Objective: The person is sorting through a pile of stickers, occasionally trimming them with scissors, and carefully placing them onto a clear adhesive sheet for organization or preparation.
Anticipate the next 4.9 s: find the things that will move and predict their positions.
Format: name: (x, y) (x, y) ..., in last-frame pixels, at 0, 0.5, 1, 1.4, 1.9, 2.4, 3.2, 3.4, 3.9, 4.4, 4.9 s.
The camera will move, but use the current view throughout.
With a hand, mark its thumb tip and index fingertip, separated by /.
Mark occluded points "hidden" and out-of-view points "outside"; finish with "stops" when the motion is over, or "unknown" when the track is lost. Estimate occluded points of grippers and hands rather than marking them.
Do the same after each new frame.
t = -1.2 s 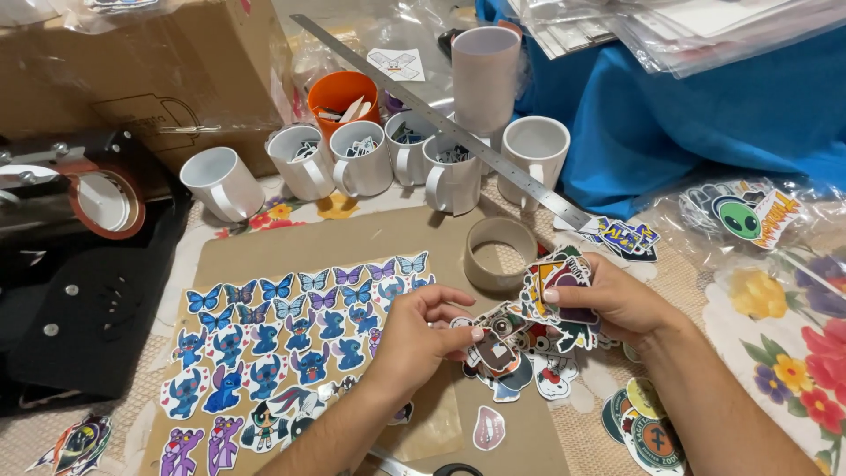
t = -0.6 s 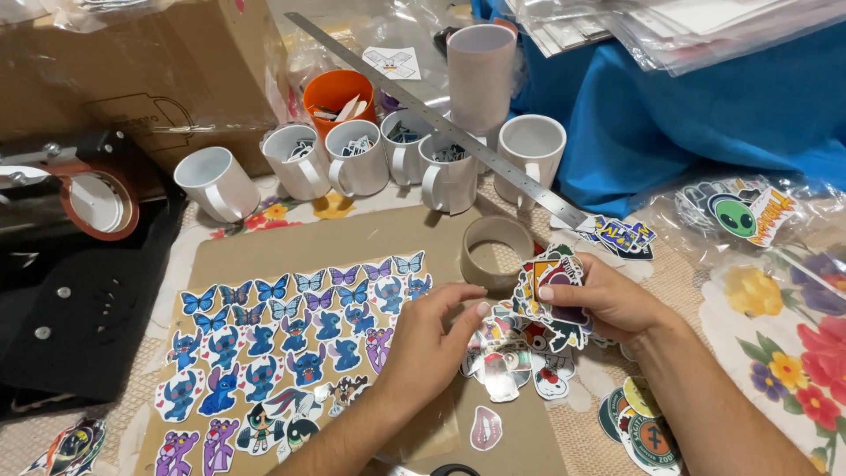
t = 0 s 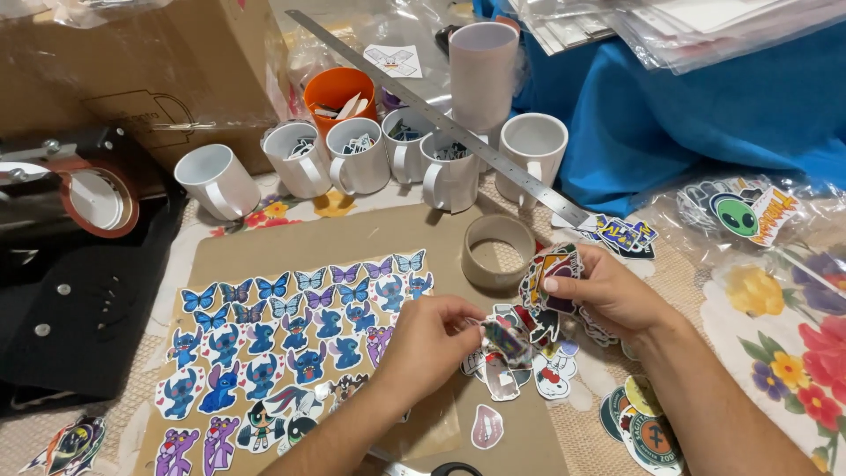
bunch of assorted stickers: (553, 280) (533, 296) (554, 277) (554, 283) (535, 294) (532, 298) (539, 310) (533, 322) (460, 412) (452, 410) (566, 259)
orange and purple sticker: hidden hidden hidden hidden hidden hidden (449, 347) (403, 362) (380, 399) (369, 404) (481, 367)
glossy green multicolored sticker: hidden hidden (495, 296) (499, 327) hidden hidden hidden hidden hidden hidden hidden
left hand: (480, 331)/(490, 323) (508, 318)/(503, 297) (480, 317)/(475, 301) (479, 344)/(478, 334) (496, 335)/(509, 289) (491, 313)/(492, 304) (442, 349)/(434, 335) (396, 365)/(393, 345) (368, 389)/(372, 377) (359, 383)/(366, 375) (472, 354)/(482, 351)
right hand: (541, 287)/(535, 282) (517, 306)/(510, 296) (549, 277)/(540, 270) (539, 284)/(530, 274) (533, 291)/(516, 283) (526, 299)/(511, 284) (535, 314)/(518, 298) (531, 326)/(509, 305) (453, 416)/(446, 413) (446, 411)/(430, 398) (559, 259)/(561, 232)

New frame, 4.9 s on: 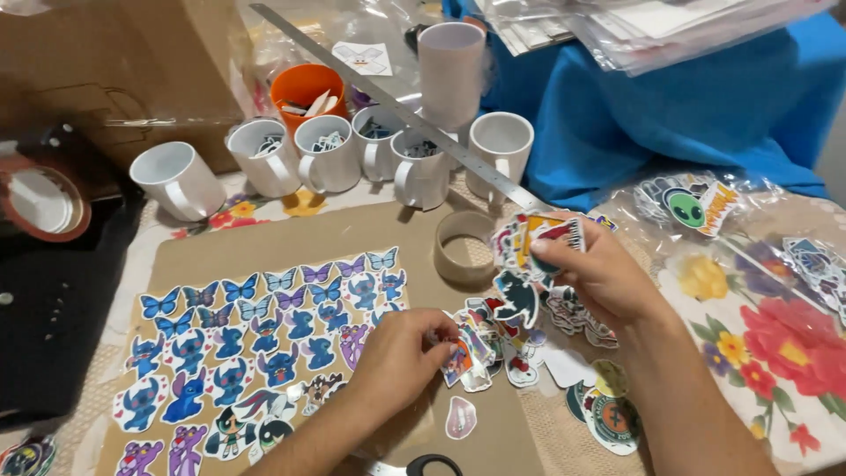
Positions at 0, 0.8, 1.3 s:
bunch of assorted stickers: (537, 251) (477, 294) (441, 324)
left hand: (448, 347)/(458, 343) (455, 308)/(451, 300) (445, 310)/(449, 305)
right hand: (530, 251)/(531, 226) (471, 301)/(466, 289) (448, 340)/(446, 273)

